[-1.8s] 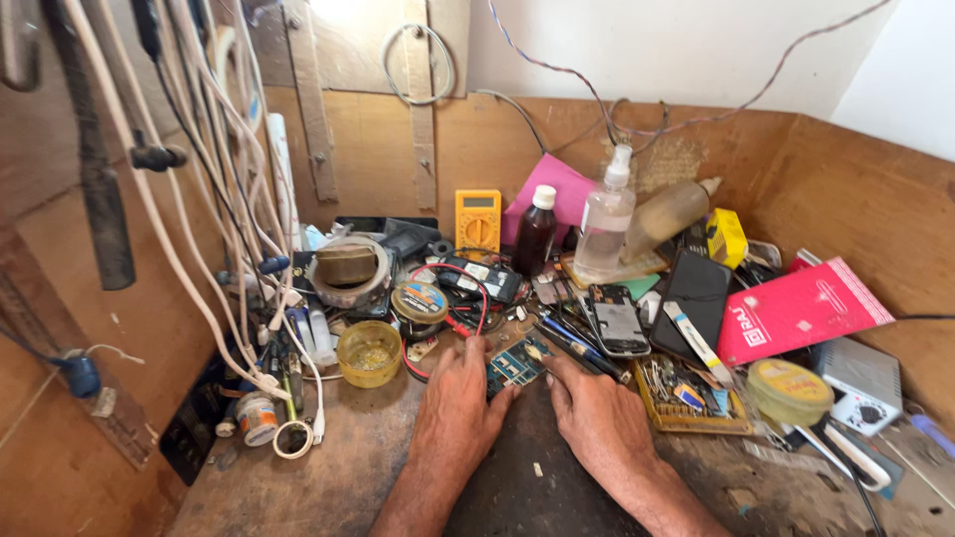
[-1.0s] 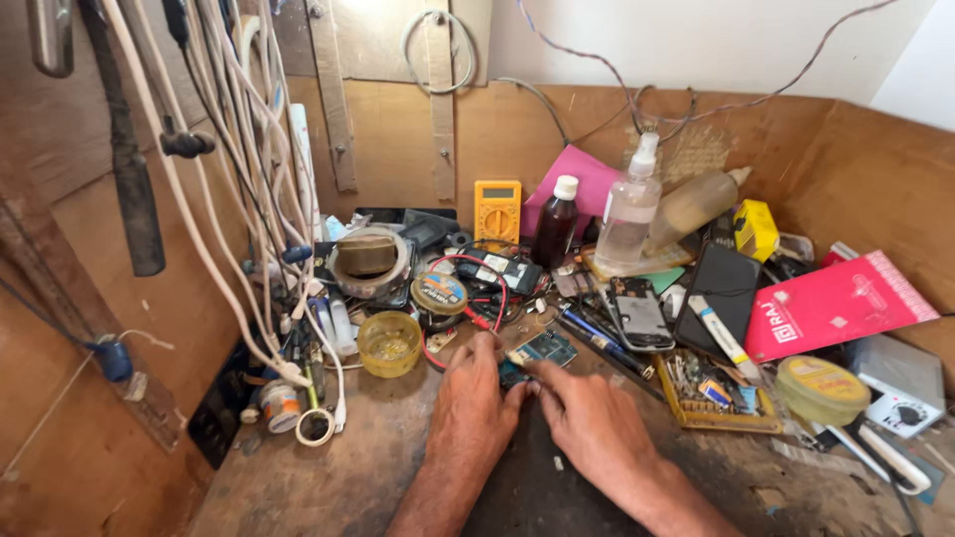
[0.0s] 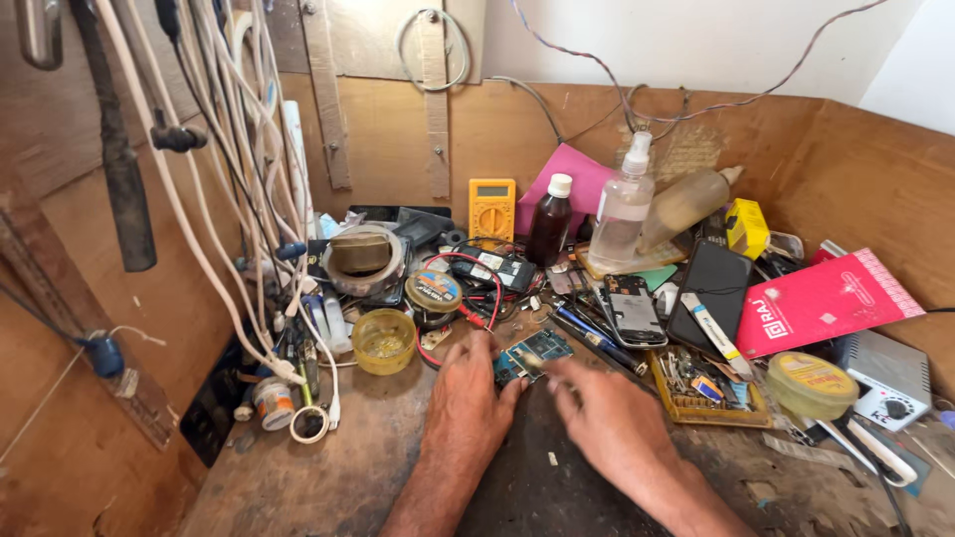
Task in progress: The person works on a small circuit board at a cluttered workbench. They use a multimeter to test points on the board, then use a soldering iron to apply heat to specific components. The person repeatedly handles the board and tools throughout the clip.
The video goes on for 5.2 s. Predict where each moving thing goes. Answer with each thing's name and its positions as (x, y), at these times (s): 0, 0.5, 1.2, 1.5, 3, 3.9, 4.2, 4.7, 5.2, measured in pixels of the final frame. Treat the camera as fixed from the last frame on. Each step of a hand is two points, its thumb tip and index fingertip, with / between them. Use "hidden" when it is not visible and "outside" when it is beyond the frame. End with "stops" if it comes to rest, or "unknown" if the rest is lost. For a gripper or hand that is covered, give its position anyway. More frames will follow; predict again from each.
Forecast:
green and white toothbrush: (542, 367) (551, 369) (547, 369) (551, 371) (578, 351) (564, 353) (549, 334) (578, 373) (564, 372)
right hand: (560, 388)/(550, 368) (569, 392)/(557, 369) (568, 386)/(560, 366) (567, 384)/(562, 370) (581, 375)/(582, 366) (577, 376)/(572, 355) (555, 349)/(554, 336) (583, 385)/(580, 366) (576, 399)/(574, 380)

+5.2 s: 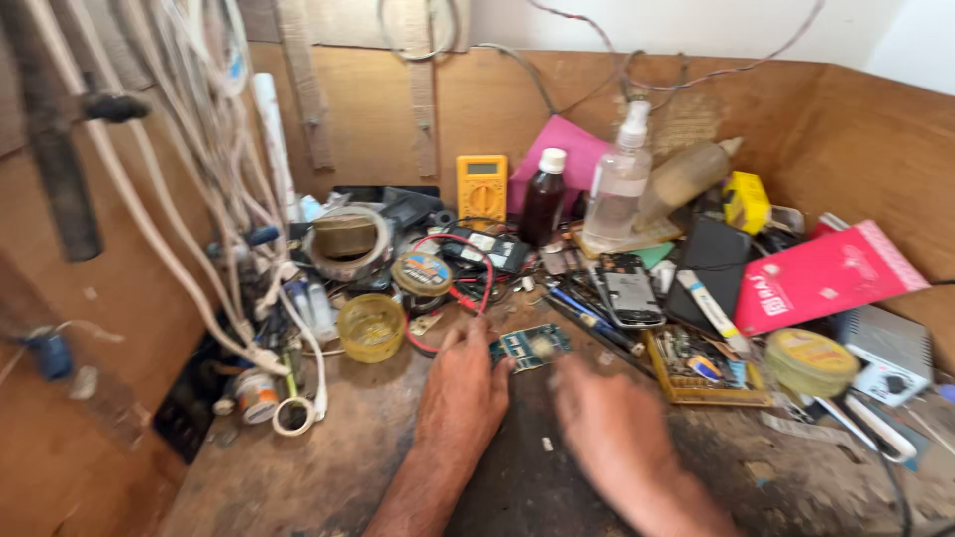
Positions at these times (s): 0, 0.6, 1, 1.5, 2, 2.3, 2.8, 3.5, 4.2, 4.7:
small blue-green circuit board: (528, 348) (521, 349) (522, 349) (523, 351) (528, 353) (516, 347) (493, 327) (497, 335) stops
green and white toothbrush: (552, 355) (549, 362) (550, 367) (602, 361) (594, 347) (596, 349) (580, 337) (625, 381) stops
left hand: (507, 365)/(481, 326) (504, 362)/(484, 335) (503, 365)/(483, 336) (504, 369)/(483, 333) (522, 371)/(496, 321) (512, 375)/(480, 334) (491, 330)/(490, 312) (496, 335)/(494, 315) stops
right hand: (565, 383)/(562, 363) (565, 389)/(558, 368) (566, 387)/(564, 370) (600, 368)/(599, 347) (593, 361)/(605, 351) (591, 360)/(606, 345) (586, 361)/(592, 338) (526, 311)/(521, 326) (523, 318)/(522, 328) (525, 320)/(523, 330)

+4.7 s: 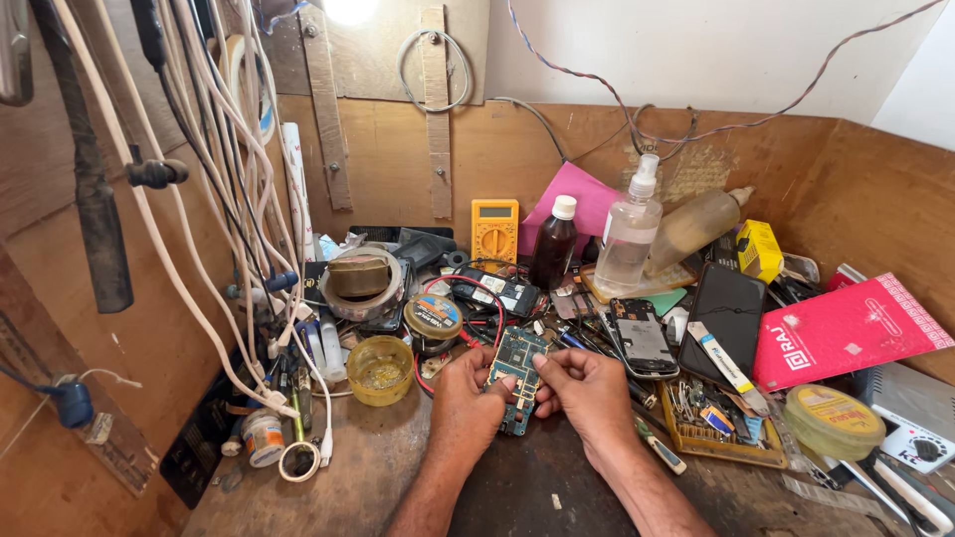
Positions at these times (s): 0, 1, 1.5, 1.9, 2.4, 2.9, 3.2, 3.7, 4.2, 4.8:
small blue-green circuit board: (515, 377) (506, 357) (543, 382) (537, 394) (534, 396) (530, 395) stops
round tin with blue and orange label: (433, 315) (433, 315) (433, 315) (433, 315) (452, 315) (389, 357) (376, 351) (367, 359) stops
left hand: (513, 377)/(511, 356) (478, 354)/(498, 341) (461, 338)/(459, 356) (439, 334)/(427, 315) (467, 327)/(444, 291) (415, 362)/(396, 328) (401, 368)/(394, 332) (433, 320)/(433, 308) (435, 288)/(418, 267) (443, 282)/(435, 277)
right hand: (538, 360)/(536, 369) (505, 383)/(525, 353) (525, 417)/(567, 367) (517, 403)/(559, 359) (531, 399)/(561, 365) (535, 401)/(558, 388) (535, 402)/(557, 392) (505, 432)/(529, 382) (514, 418)/(535, 383) (506, 432)/(521, 380)

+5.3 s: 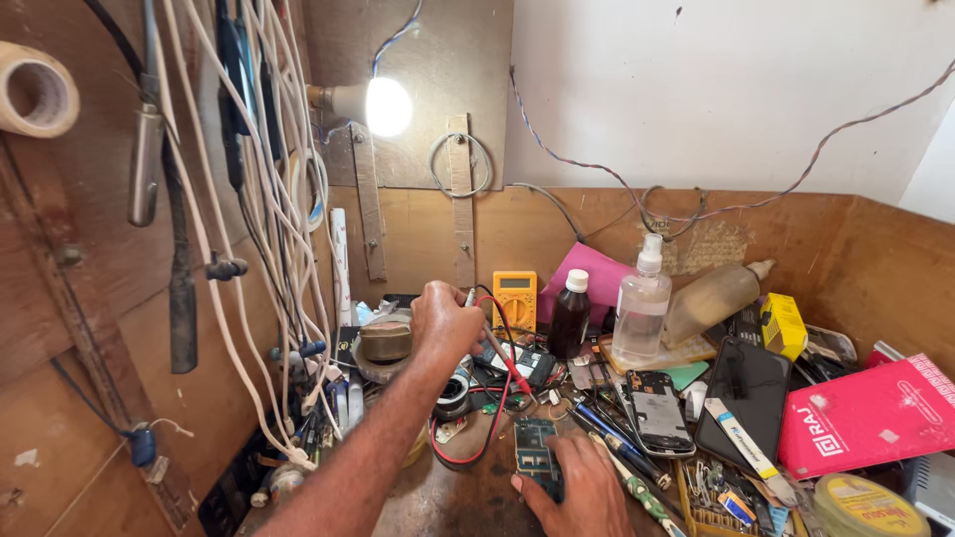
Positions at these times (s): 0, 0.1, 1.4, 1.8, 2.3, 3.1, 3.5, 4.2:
red multimeter probe: (507, 362) (507, 362) (571, 398) (569, 391) (571, 399) (573, 401) (561, 437) (597, 413)
black multimeter probe: (472, 301) (470, 302) (565, 421) (566, 420) (573, 421) (571, 420) (558, 442) (460, 408)
left hand: (471, 314)/(475, 315) (472, 317)/(474, 314) (517, 314)/(519, 315) (518, 320)/(520, 314) (523, 304)/(515, 303) (510, 342)/(514, 339) (566, 431)/(556, 442) (476, 418)/(471, 399)
right hand: (520, 479)/(548, 431) (518, 475)/(544, 430) (560, 425)/(575, 433) (561, 426)/(574, 436) (564, 425)/(577, 424) (567, 433)/(579, 437) (558, 464)/(567, 441) (588, 421)/(575, 429)

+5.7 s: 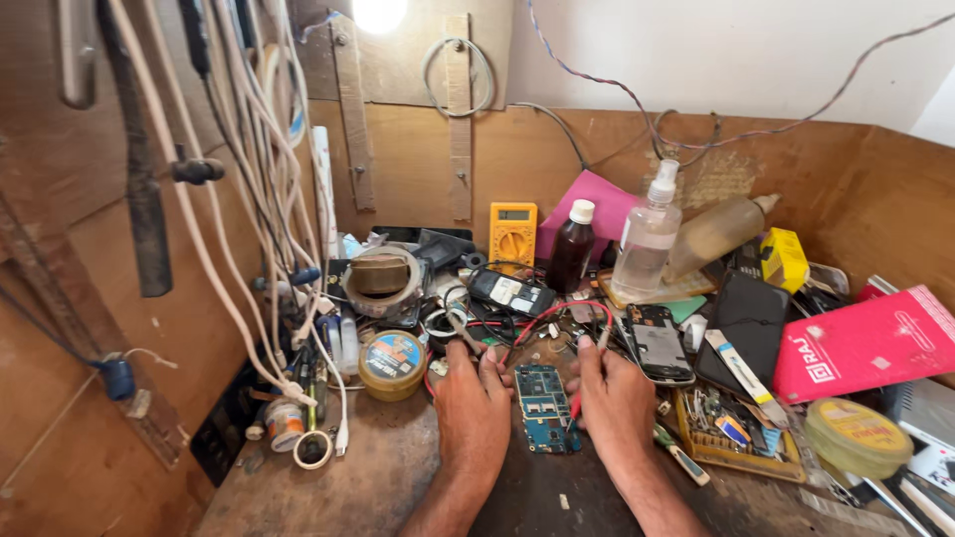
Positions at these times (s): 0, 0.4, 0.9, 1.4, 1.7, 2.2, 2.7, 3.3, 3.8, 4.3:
red multimeter probe: (592, 362) (595, 361) (572, 359) (563, 349) (563, 350) (571, 354) (580, 358) (573, 360) stops
black multimeter probe: (472, 343) (466, 341) (475, 342) (477, 345) (477, 344) (465, 348) (491, 345) (476, 343) stops
left hand: (490, 353)/(489, 354) (484, 346)/(485, 349) (492, 345)/(494, 345) (499, 349)/(499, 348) (498, 349)/(500, 348) (488, 350)/(478, 343) (509, 347)/(493, 344) (495, 343)/(479, 340) stops
right hand: (585, 346)/(575, 374) (594, 334)/(569, 353) (555, 366)/(553, 357) (545, 358)/(540, 355) (545, 358)/(540, 356) (553, 357)/(552, 349) (556, 358)/(554, 357) (547, 364)/(547, 359) stops

